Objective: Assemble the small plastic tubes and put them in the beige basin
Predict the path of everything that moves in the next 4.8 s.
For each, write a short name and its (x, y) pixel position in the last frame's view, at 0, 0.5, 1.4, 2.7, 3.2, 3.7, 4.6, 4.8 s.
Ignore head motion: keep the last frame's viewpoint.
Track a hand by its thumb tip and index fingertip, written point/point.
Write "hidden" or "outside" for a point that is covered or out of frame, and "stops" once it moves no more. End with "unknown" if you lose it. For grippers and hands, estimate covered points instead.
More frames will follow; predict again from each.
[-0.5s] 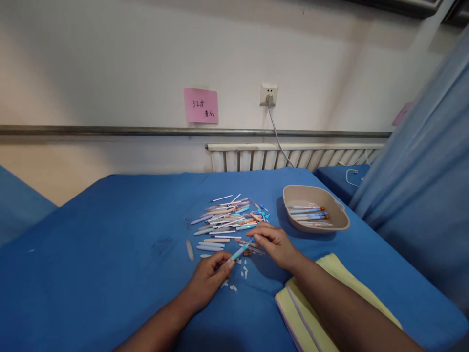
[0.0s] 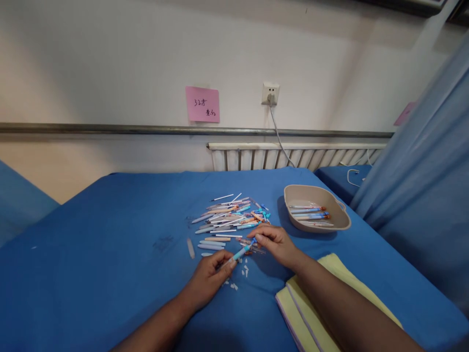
light blue pen barrel: (240, 253) (240, 252) (236, 246) (311, 204) (311, 204) (309, 205) hidden hidden
blue pen top: (253, 242) (252, 241) (247, 235) (322, 202) (323, 203) (324, 204) hidden hidden
left hand: (237, 263)/(237, 268) (237, 262)/(236, 269) (234, 255)/(236, 261) (307, 205)/(304, 200) unknown

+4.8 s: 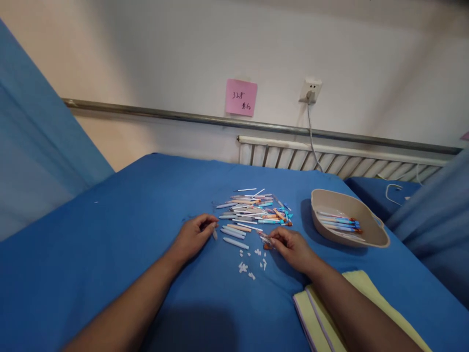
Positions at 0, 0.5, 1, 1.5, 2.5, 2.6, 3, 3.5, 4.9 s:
translucent gray pen barrel: (215, 233) hidden hidden hidden hidden hidden hidden (214, 232) (225, 232)
thin white pen refill: (250, 227) (250, 227) (248, 227) (254, 232) (275, 224) (275, 225) (275, 223) (280, 225) (274, 226)
left hand: (217, 224)/(218, 223) (225, 231)/(227, 231) (228, 234)/(231, 235) (228, 232)/(230, 233) (228, 231)/(230, 231) (228, 231)/(230, 231) (229, 230)/(230, 230) (213, 233)/(218, 226) (229, 230)/(228, 232)
right hand: (271, 241)/(268, 242) (270, 235)/(266, 236) (254, 231)/(251, 230) (267, 238)/(264, 234) (286, 228)/(281, 226) (286, 226)/(281, 225) (283, 225)/(280, 225) (289, 227)/(284, 225) (283, 228)/(281, 230)

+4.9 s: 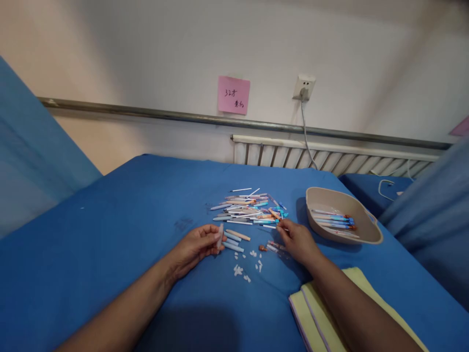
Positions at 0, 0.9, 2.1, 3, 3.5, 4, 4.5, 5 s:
translucent gray pen barrel: (220, 236) (221, 234) (221, 234) (227, 239) (226, 244) (238, 258) (238, 242) (230, 236)
thin white pen refill: (270, 227) (271, 227) (259, 226) (252, 237) (249, 242) (251, 252) (247, 233) (235, 222)
left hand: (223, 234)/(222, 235) (223, 234)/(224, 236) (223, 233)/(224, 235) (230, 243)/(231, 241) (234, 248)/(236, 245) (247, 259)/(249, 262) (241, 247)/(243, 248) (232, 234)/(238, 236)
right hand: (279, 229)/(277, 231) (280, 227)/(278, 229) (266, 227)/(265, 229) (263, 238)/(260, 242) (260, 243)/(256, 245) (248, 262)/(243, 233) (280, 220)/(275, 216) (273, 243)/(275, 239)

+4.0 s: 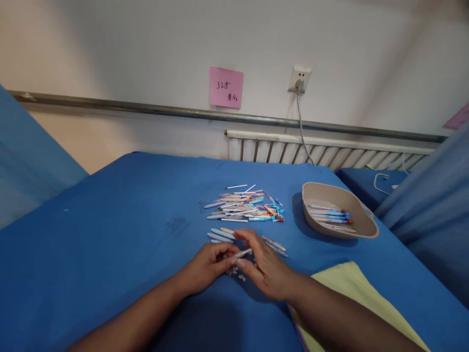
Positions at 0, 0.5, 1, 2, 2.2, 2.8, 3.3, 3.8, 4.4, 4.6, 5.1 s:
translucent gray pen barrel: (232, 259) (232, 242) (223, 236) (227, 241) (230, 244) stops
thin white pen refill: (244, 252) (241, 232) (228, 221) (239, 231) (242, 235) (245, 243) (239, 246) hidden hidden hidden hidden
pink patterned pen tube: (273, 242) (273, 242) (271, 241) (268, 218) (265, 228) (262, 239) (255, 245) stops
left hand: (240, 260)/(243, 262) (235, 247)/(237, 248) (225, 235)/(231, 236) (231, 245)/(232, 244) (233, 249)/(234, 246) (234, 253)/(237, 252) (235, 251)/(238, 249) (236, 253)/(239, 249) (231, 241)/(235, 244) (233, 248)/(232, 246) (234, 248)/(235, 240)
right hand: (241, 263)/(236, 234) (274, 218)/(269, 214) (268, 242)/(270, 237) (271, 223)/(268, 223) (267, 228)/(268, 231) (259, 240)/(256, 243) (250, 250)/(247, 247) stops

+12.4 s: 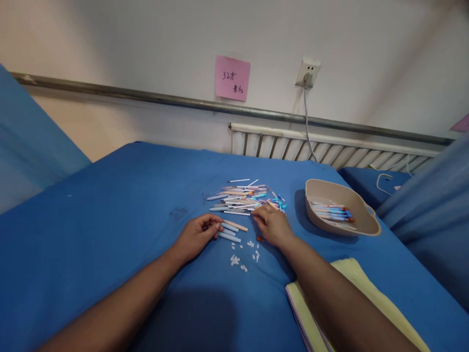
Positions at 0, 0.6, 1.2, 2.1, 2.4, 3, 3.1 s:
thin white pen refill: (237, 213) (244, 220) (262, 217) (266, 218) (264, 222) stops
left hand: (223, 225)/(224, 223) (215, 219)/(215, 217) (218, 223)/(219, 221) (220, 225)/(222, 223) stops
right hand: (256, 219)/(251, 215) (259, 226)/(254, 225) (273, 220)/(273, 223) (277, 217)/(276, 218) (277, 219)/(276, 222) stops

